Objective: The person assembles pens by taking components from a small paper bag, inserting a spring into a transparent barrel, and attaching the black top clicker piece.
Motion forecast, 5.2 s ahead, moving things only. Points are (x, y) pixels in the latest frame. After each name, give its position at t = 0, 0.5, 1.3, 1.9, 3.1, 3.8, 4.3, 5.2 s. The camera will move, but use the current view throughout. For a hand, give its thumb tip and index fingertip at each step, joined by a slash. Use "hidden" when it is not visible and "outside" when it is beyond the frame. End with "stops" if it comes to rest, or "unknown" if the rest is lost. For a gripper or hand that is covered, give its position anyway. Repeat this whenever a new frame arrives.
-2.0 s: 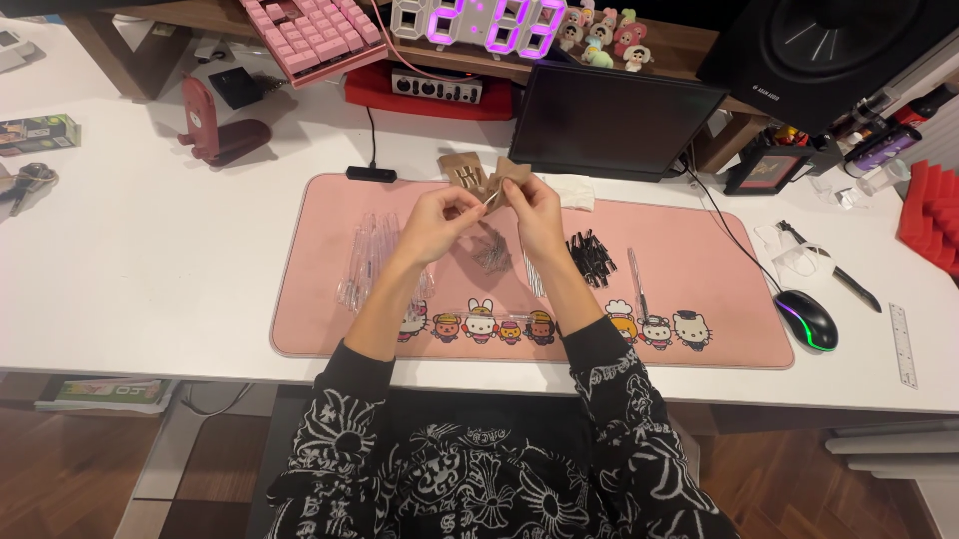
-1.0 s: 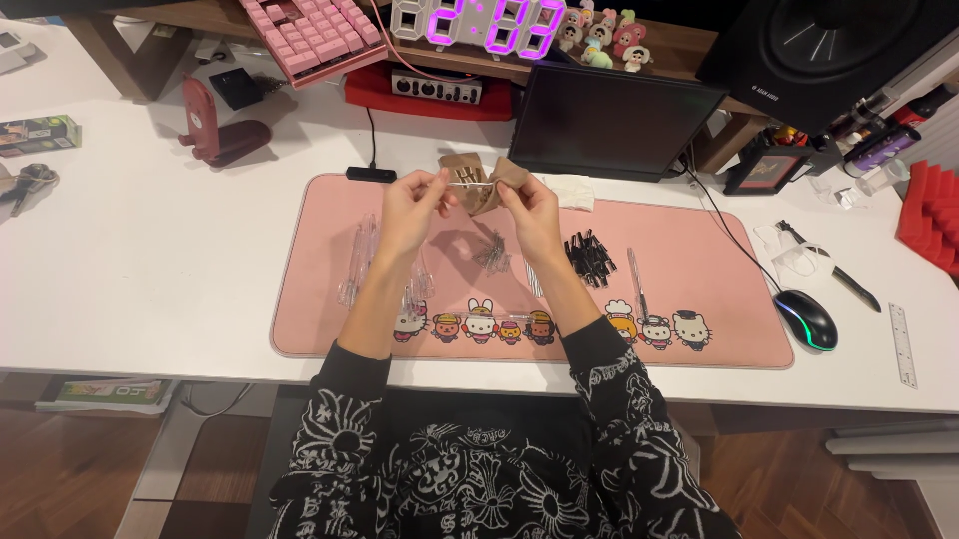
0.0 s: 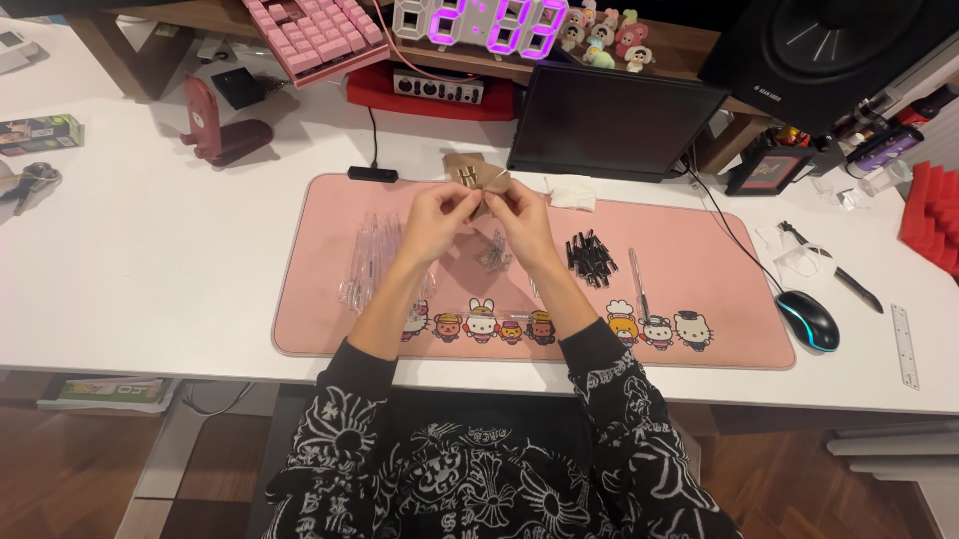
white pen ink refill: (493, 180) (486, 195) (483, 182) (564, 201) (554, 203) (543, 208) (510, 227) (485, 250)
transparent pen barrel: (520, 314) (520, 314) (520, 314) (517, 315) (508, 246) (509, 244) (498, 243) (489, 244)
left hand: (488, 195)/(488, 203) (486, 208)/(485, 209) (473, 200)/(476, 202) (510, 335)/(505, 308) (506, 251)/(516, 243) (506, 252)/(515, 245) (506, 241)/(509, 229) (500, 230)/(502, 222)
right hand: (479, 192)/(477, 186) (491, 187)/(488, 181) (496, 185)/(487, 168) (583, 183)/(589, 162) (578, 178)/(590, 164) (568, 182)/(578, 167) (531, 200)/(533, 191) (515, 211)/(513, 206)

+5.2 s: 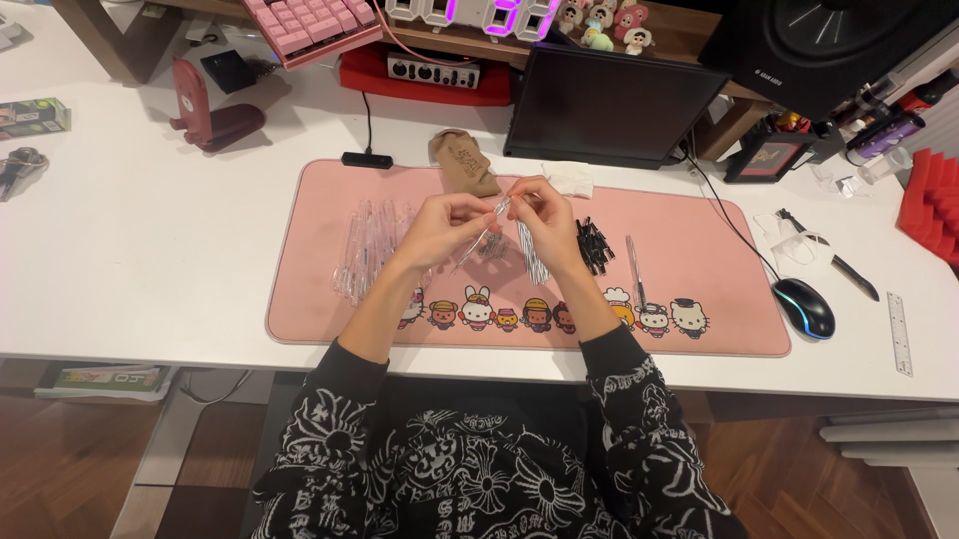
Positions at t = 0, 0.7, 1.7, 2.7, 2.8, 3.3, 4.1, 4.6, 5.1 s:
white pen ink refill: (481, 238) (479, 249) (507, 307) (483, 312) stops
transparent pen barrel: (485, 232) (483, 239) (506, 307) (489, 311) stops
black pen clicker piece: hidden hidden (567, 234) (495, 171) (476, 167) (421, 146) (437, 152) (473, 177) (474, 179)
left hand: (496, 218)/(498, 210) (495, 218)/(495, 207) (507, 318)/(507, 306) (477, 189)/(488, 186) (468, 178)/(473, 173) (413, 159)/(408, 160) (432, 170)/(427, 163) (473, 185)/(472, 176) (470, 189)/(473, 178)
right hand: (512, 198)/(510, 194) (507, 204)/(503, 182) (573, 246)/(576, 247) (495, 188)/(492, 186) (477, 181)/(477, 179) (437, 134)/(439, 117) (489, 125)/(482, 117) (489, 179)/(492, 142) (485, 176)/(504, 169)

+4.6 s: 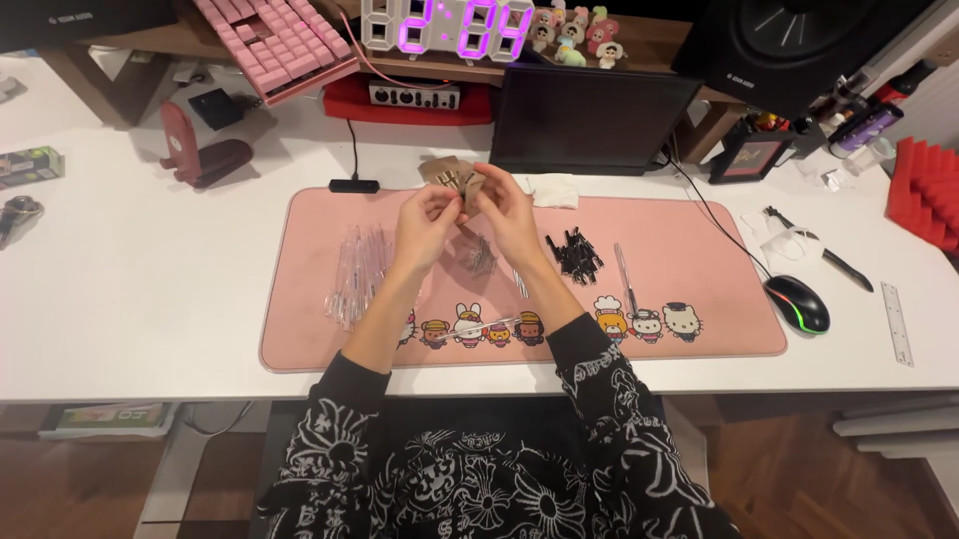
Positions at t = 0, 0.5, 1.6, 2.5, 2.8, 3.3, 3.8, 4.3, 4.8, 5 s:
left hand: (461, 202)/(459, 193) (457, 206)/(460, 196) (458, 205)/(454, 194) (457, 203)/(453, 196) (454, 202)/(449, 196) (448, 197)/(445, 187) (451, 195)/(435, 165) (456, 200)/(455, 195) (461, 206)/(463, 197) (469, 212)/(468, 204)
right hand: (475, 195)/(476, 159) (472, 193)/(490, 184) (465, 190)/(467, 200) (477, 183)/(473, 189) (461, 198)/(467, 202) (469, 199)/(465, 196) (463, 205)/(463, 200) (462, 203)/(465, 199) (470, 196)/(467, 189) (472, 197)/(465, 189)

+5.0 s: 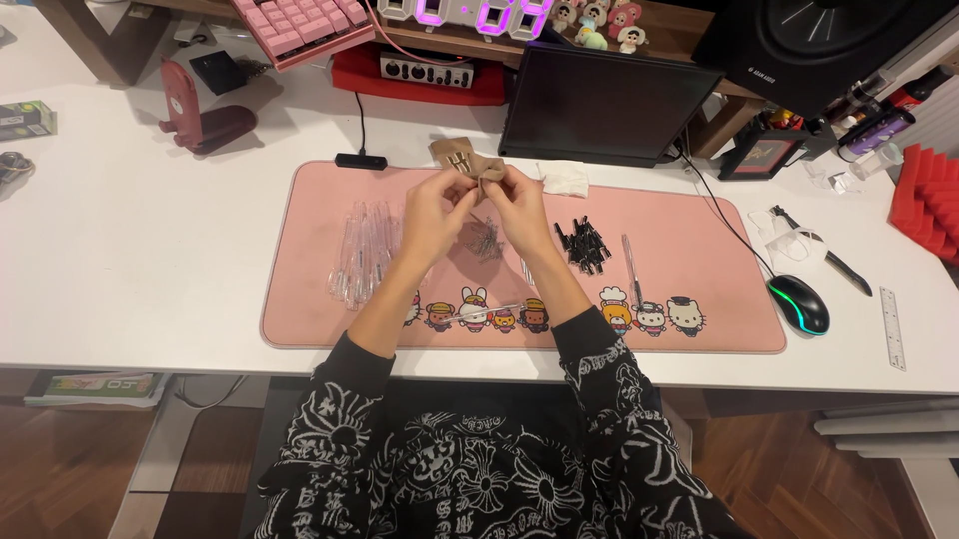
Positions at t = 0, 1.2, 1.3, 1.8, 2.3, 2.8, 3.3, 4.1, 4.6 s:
black pen clicker piece: (479, 183) (477, 181) (477, 181) (478, 184) (476, 182) (470, 183) (476, 181) (475, 172) (458, 166)
left hand: (480, 195)/(479, 186) (472, 180)/(479, 209) (472, 180)/(478, 208) (480, 192)/(474, 191) (471, 178)/(479, 202) (465, 172)/(479, 196) (476, 183)/(475, 195) (472, 175)/(469, 171) (472, 175)/(468, 170)

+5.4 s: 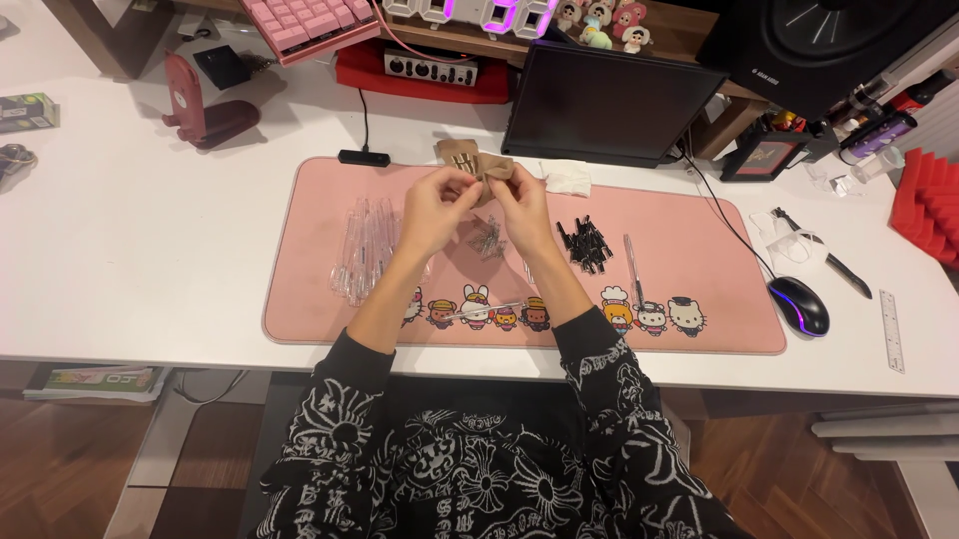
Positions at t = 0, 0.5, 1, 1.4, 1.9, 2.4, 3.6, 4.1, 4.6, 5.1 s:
white pen ink refill: (485, 307) (485, 307) (485, 307) (485, 307) (488, 282) (490, 257) (488, 253) (486, 255) (486, 251) (492, 244)
transparent pen barrel: (491, 305) (491, 305) (491, 305) (491, 305) (511, 295) (495, 245) (494, 242) stops
black pen clicker piece: (482, 180) (480, 181) (465, 153) (522, 169) (537, 176) (541, 177) (519, 195) (507, 203) (502, 204) (518, 189)
left hand: (481, 190)/(479, 179) (478, 184)/(481, 190) (451, 165)/(457, 171) (506, 213)/(499, 203) (508, 291)/(503, 285) (503, 219)/(505, 213) (502, 221)/(504, 217) (503, 218)/(508, 215) (505, 216)/(508, 209) (500, 221)/(510, 219)
right hand: (488, 174)/(481, 174) (494, 173)/(484, 174) (485, 135)/(473, 127) (529, 166)/(521, 170) (555, 171)/(555, 167) (559, 169)/(557, 155) (528, 185)/(526, 172) (510, 196)/(508, 182) (503, 202)/(501, 186) (526, 183)/(525, 164)

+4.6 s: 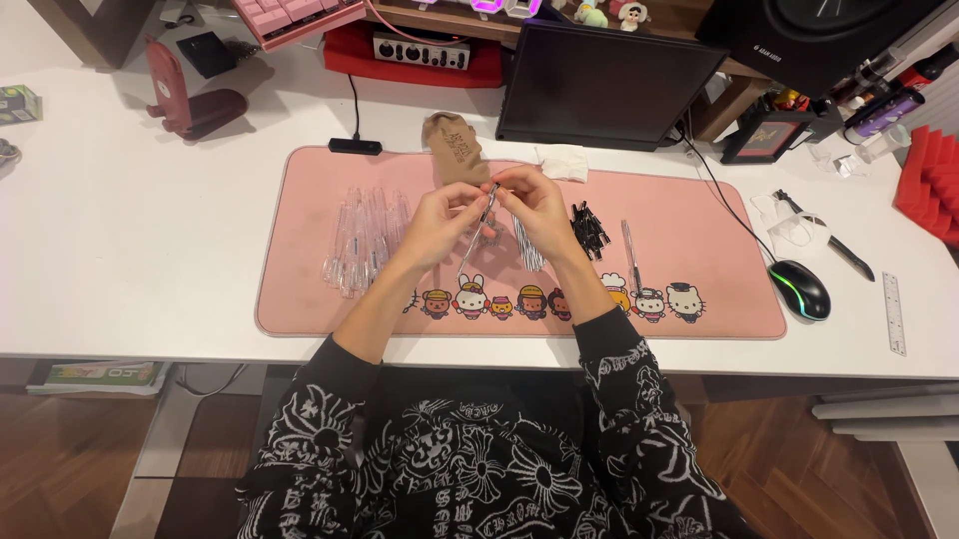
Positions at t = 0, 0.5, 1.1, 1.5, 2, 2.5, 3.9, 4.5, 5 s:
white pen ink refill: (475, 240) (482, 233) (476, 239) (473, 239) (478, 228) (461, 165) (502, 172) (495, 177) (485, 184)
transparent pen barrel: (479, 229) (487, 225) (480, 228) (479, 227) (484, 217) (471, 169) (490, 174) (483, 175) (474, 183)
black pen clicker piece: (493, 192) (509, 176) (494, 188) (496, 185) (502, 180) (512, 180) (454, 178) (450, 169) (433, 177)
left hand: (494, 203)/(498, 197) (491, 208)/(501, 207) (485, 201)/(497, 204) (486, 202)/(496, 207) (486, 197)/(501, 201) (446, 167)/(454, 152) (438, 165)/(472, 164) (420, 160)/(474, 159) (461, 182)/(463, 169)
right hand: (494, 189)/(491, 173) (518, 169)/(516, 149) (494, 186)/(491, 163) (497, 185)/(492, 163) (500, 184)/(500, 158) (506, 185)/(507, 168) (533, 164)/(526, 165) (522, 175)/(518, 181) (512, 181)/(514, 191)

